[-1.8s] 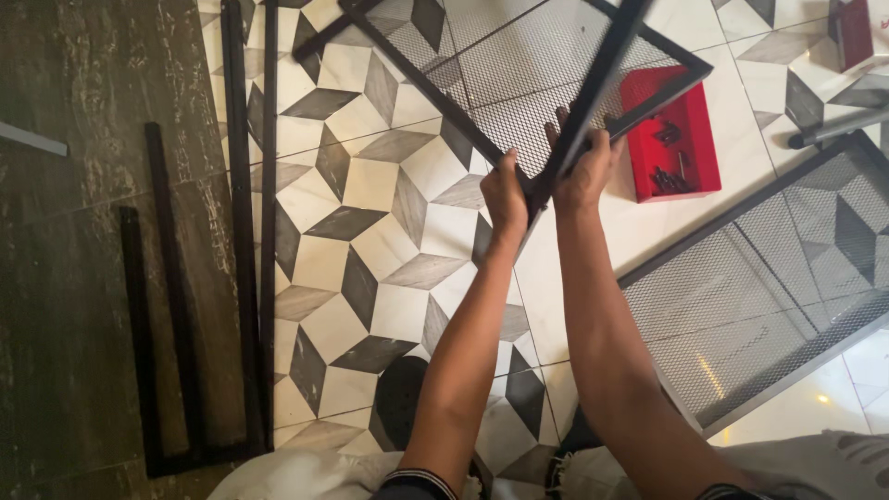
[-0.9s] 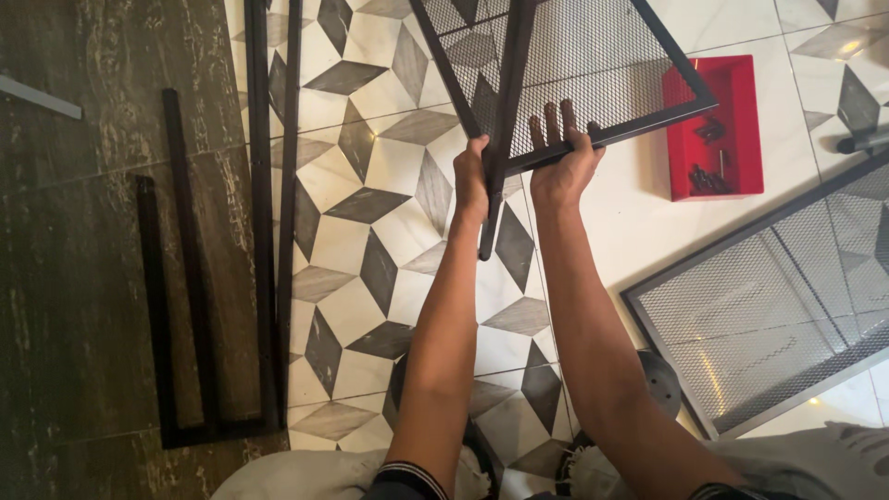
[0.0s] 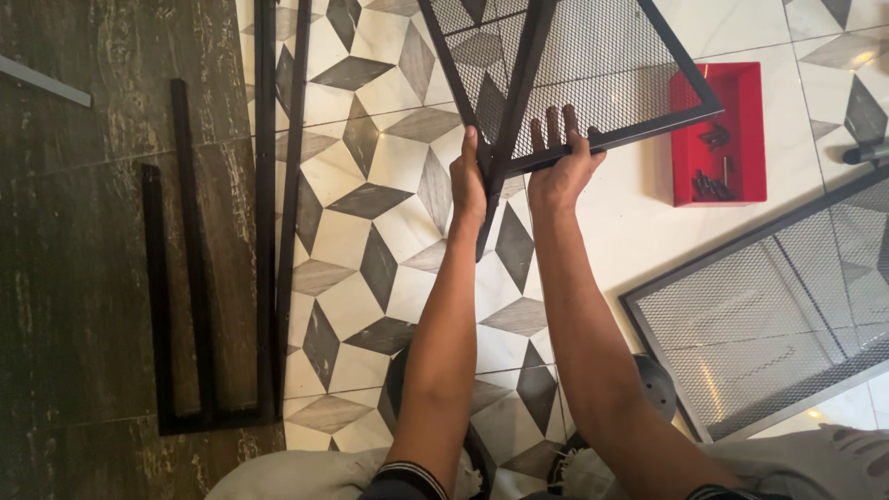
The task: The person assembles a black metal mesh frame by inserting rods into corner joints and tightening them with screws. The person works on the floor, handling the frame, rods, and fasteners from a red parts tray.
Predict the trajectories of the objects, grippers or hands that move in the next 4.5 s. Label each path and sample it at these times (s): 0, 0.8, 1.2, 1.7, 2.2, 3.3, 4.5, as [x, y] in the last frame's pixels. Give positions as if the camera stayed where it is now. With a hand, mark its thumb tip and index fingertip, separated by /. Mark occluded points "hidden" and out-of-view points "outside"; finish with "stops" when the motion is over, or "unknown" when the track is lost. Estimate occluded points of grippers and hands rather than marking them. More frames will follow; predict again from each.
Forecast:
black mesh shelf frame with legs: [563, 72] [567, 76] [564, 72] [550, 69] [544, 72] stops
left hand: [469, 129]/[497, 159] [449, 140]/[469, 141] [490, 130]/[491, 114] [466, 120]/[481, 142] [454, 116]/[476, 150] [451, 95]/[463, 129] [426, 106]/[455, 119]
right hand: [573, 137]/[596, 127] [572, 138]/[591, 128] [567, 136]/[588, 128] [573, 133]/[621, 135] [572, 134]/[638, 135] [501, 159]/[503, 115] [498, 160]/[503, 119]

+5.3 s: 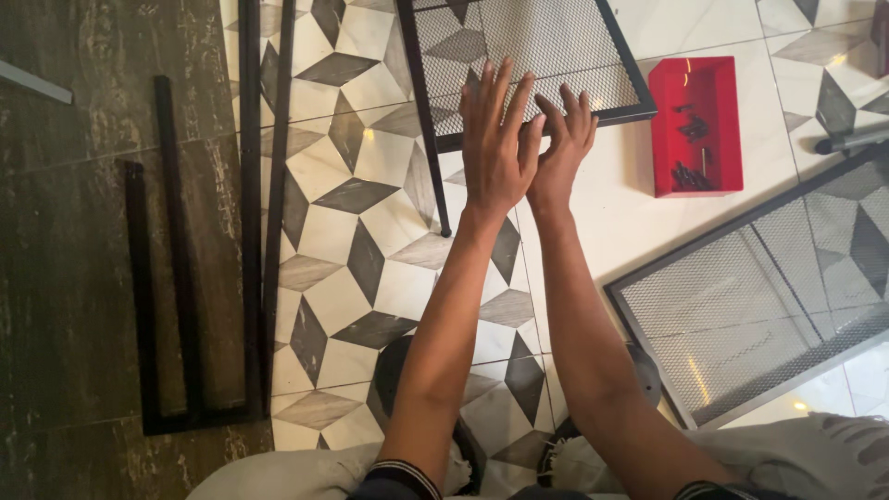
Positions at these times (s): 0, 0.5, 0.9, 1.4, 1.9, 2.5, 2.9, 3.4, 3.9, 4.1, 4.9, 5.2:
red parts tray: [696, 126] [696, 126] [696, 126] [696, 126] [685, 128] [664, 136] [657, 152] stops
silver Allen key: [704, 162] [704, 162] [704, 162] [704, 162] [704, 162] [673, 169] [654, 177] [696, 120] [558, 113] [517, 128] [507, 135] [517, 126]
left hand: [539, 118]/[527, 74] [561, 119]/[550, 82] [599, 127]/[589, 90] [633, 142]/[629, 106] [634, 158]/[644, 119] [637, 183]/[650, 142] [638, 186]/[653, 139] [633, 154]/[640, 109] [532, 104]/[527, 68] [463, 102]/[429, 74] [434, 107]/[451, 109] [447, 109]/[465, 112]
right hand: [526, 120]/[540, 94] [564, 120]/[585, 94] [602, 126]/[626, 100] [644, 172]/[675, 151] [643, 173]/[646, 170] [663, 176]/[664, 170] [640, 181]/[651, 183] [714, 117]/[707, 120] [582, 100]/[571, 107] [540, 112]/[530, 122] [530, 117]/[521, 130] [540, 106]/[529, 118]

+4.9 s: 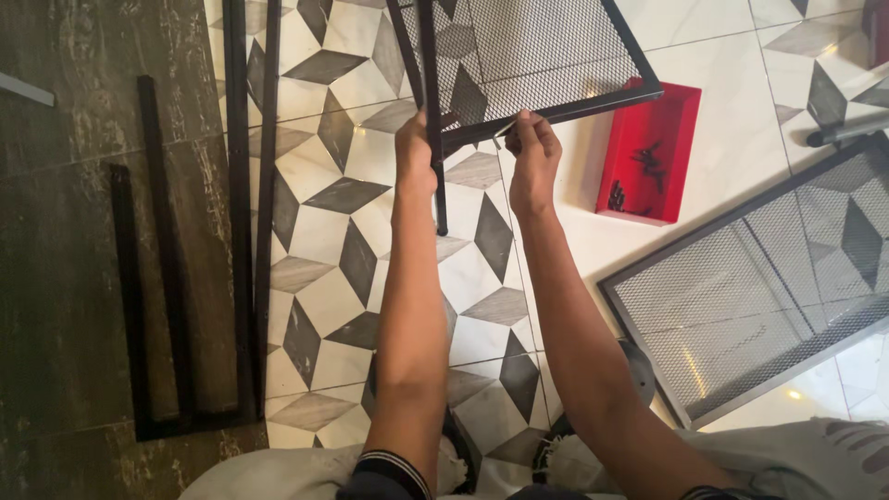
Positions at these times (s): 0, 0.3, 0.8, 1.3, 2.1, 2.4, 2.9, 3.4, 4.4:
black mesh shelf frame with legs: [525, 58] [533, 56] [551, 56] [558, 55] [545, 46] [539, 36] [531, 13] outside [551, 1]
silver Allen key: [503, 132] [514, 122] [514, 92] [476, 90] [516, 115] [522, 135] [522, 155] [533, 149] [520, 113]
left hand: [428, 103]/[446, 105] [442, 105]/[460, 108] [461, 111]/[477, 115] [501, 116]/[492, 117] [469, 102]/[489, 105] [471, 98]/[487, 101] [475, 106]/[494, 117] [481, 91]/[502, 104] [482, 73]/[503, 87]
right hand: [525, 113]/[517, 127] [535, 102]/[525, 114] [538, 68]/[519, 74] [491, 63]/[475, 76] [540, 103]/[535, 108] [544, 139]/[544, 139] [533, 165]/[526, 163] [532, 154]/[524, 146] [528, 132]/[519, 131]

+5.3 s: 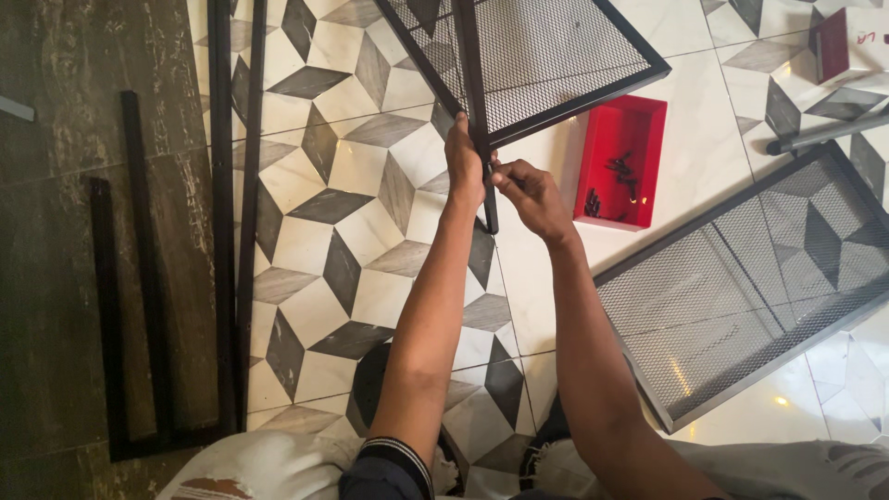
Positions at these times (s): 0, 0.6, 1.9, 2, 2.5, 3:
silver Allen key: [495, 168] [500, 168] [508, 170] [508, 170] [532, 169] [522, 162]
left hand: [458, 116]/[479, 131] [458, 121]/[483, 134] [465, 123]/[487, 127] [466, 125]/[488, 128] [475, 123]/[490, 123] [474, 123]/[491, 131]
right hand: [495, 179]/[493, 182] [504, 176]/[499, 181] [508, 179]/[511, 172] [509, 180]/[512, 171] [532, 159]/[532, 166] [514, 163]/[519, 154]

